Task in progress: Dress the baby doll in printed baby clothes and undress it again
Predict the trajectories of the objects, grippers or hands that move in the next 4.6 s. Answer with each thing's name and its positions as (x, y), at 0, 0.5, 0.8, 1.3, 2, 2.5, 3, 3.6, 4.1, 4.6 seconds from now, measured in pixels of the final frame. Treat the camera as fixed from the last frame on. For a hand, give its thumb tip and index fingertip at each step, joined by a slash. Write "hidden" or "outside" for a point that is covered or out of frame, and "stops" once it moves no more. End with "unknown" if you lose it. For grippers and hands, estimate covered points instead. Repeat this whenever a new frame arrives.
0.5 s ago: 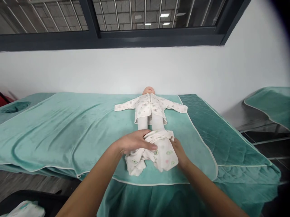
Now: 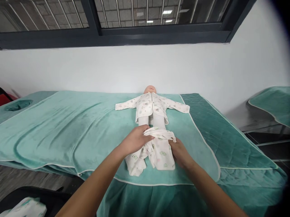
white printed baby pants: (152, 149) (154, 145) (154, 140) (154, 139) (151, 133) (148, 131) stops
left hand: (154, 136)/(152, 136) (163, 136)/(164, 132) (158, 130)/(158, 127) (156, 130)/(154, 127) (152, 118)/(150, 116) (142, 118)/(144, 118) (144, 118)/(140, 116) (145, 118)/(142, 113) (149, 119)/(146, 113) (144, 118)/(142, 113)
right hand: (164, 140)/(159, 136) (167, 128)/(164, 127) (169, 129)/(165, 126) (169, 123)/(169, 125) (166, 120)/(164, 115) (145, 117)/(152, 118) (148, 119)/(150, 117) (149, 112)/(148, 110) (150, 111)/(150, 112) (147, 121)/(144, 120)

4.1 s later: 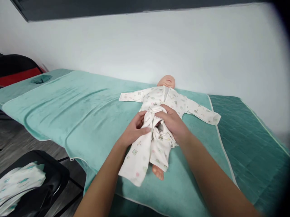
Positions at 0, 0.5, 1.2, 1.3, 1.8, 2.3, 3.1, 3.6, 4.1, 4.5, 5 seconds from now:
white printed baby pants: (150, 142) (147, 143) (150, 143) (151, 142) (155, 138) (157, 139) (153, 153) (148, 157) (149, 155) (150, 152) (149, 143)
left hand: (150, 126)/(149, 114) (144, 121)/(144, 112) (152, 124)/(150, 117) (152, 120)/(150, 119) (159, 124)/(157, 122) (152, 115)/(158, 117) (142, 158)/(146, 151) (131, 172)/(130, 168) (139, 172)/(135, 168) (134, 155)/(132, 150) (131, 136)/(129, 131)
right hand: (155, 114)/(156, 114) (147, 128)/(144, 125) (153, 117)/(148, 117) (152, 121)/(147, 120) (154, 117)/(150, 116) (155, 125)/(150, 117) (153, 140)/(148, 137) (149, 147)/(147, 143) (149, 144)/(149, 142) (148, 147)/(151, 142) (155, 132)/(155, 132)

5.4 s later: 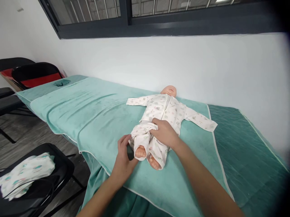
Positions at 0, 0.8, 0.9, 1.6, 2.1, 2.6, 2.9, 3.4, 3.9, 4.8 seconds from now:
white printed baby pants: (150, 143) (150, 144) (150, 143) (150, 143) (150, 143) (150, 143) (149, 143) (149, 150) (147, 147) (151, 142)
left hand: (140, 151)/(132, 136) (131, 133)/(135, 126) (134, 123)/(135, 120) (139, 106)/(140, 108) (122, 110)/(122, 112) (128, 112)/(128, 113) (140, 123)/(140, 125) (137, 139)/(139, 138) (136, 126)/(135, 128) (158, 123)/(154, 124)
right hand: (154, 129)/(154, 129) (151, 130)/(149, 126) (158, 121)/(157, 121) (172, 121)/(172, 122) (208, 144)/(210, 138) (197, 143)/(197, 138) (163, 129)/(163, 132) (149, 142)/(158, 138) (157, 139)/(166, 141) (163, 119)/(167, 122)

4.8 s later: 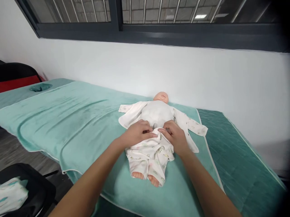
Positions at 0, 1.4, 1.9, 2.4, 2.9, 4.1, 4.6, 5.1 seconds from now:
white printed baby pants: (150, 154) (149, 146) (148, 152) (148, 152) (147, 145) (149, 145) stops
left hand: (156, 134)/(152, 135) (152, 113)/(145, 116) (142, 121)/(141, 123) (138, 128)/(138, 126) (139, 114)/(137, 113) (146, 123)/(146, 112) (148, 118)/(147, 115) (143, 116)/(141, 111)
right hand: (160, 129)/(164, 132) (168, 124)/(171, 131) (167, 130)/(168, 131) (166, 133)/(168, 135) (172, 123)/(172, 123) (172, 125)/(172, 123) (170, 126)/(172, 126) (173, 123)/(174, 121)

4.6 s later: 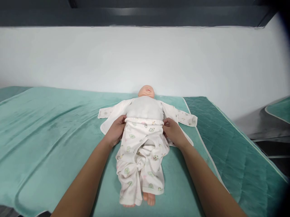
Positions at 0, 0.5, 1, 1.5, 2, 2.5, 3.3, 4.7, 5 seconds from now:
white printed baby pants: (142, 157) (141, 157) (140, 158) (139, 159) (142, 150) stops
baby doll: (145, 121) (145, 121) (145, 121) (145, 121) (144, 117) (143, 116) (142, 116) (144, 115) (143, 112)
left hand: (133, 123)/(132, 119) (127, 122)/(124, 116) (129, 121)/(131, 120) (132, 124)/(130, 125) (130, 104)/(127, 106) (129, 105)/(127, 106) (129, 112)/(127, 114) unknown
right hand: (160, 126)/(162, 125) (163, 123)/(164, 121) (158, 122)/(159, 123) (152, 127)/(156, 125) (156, 104)/(160, 108) (154, 106)/(158, 108) (158, 115)/(159, 117) (158, 121)/(157, 121) (156, 120)/(153, 118)

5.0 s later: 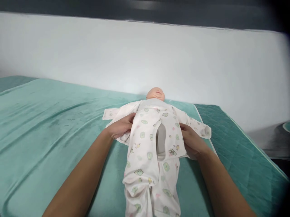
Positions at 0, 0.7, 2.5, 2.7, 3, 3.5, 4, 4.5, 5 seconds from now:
left hand: (139, 129)/(142, 120) (142, 125)/(144, 116) (147, 118)/(146, 117) (146, 117)/(145, 115) (148, 120)/(148, 116) (144, 126)/(147, 123) (144, 120)/(146, 118) (142, 119)/(144, 119) (139, 112)/(142, 112)

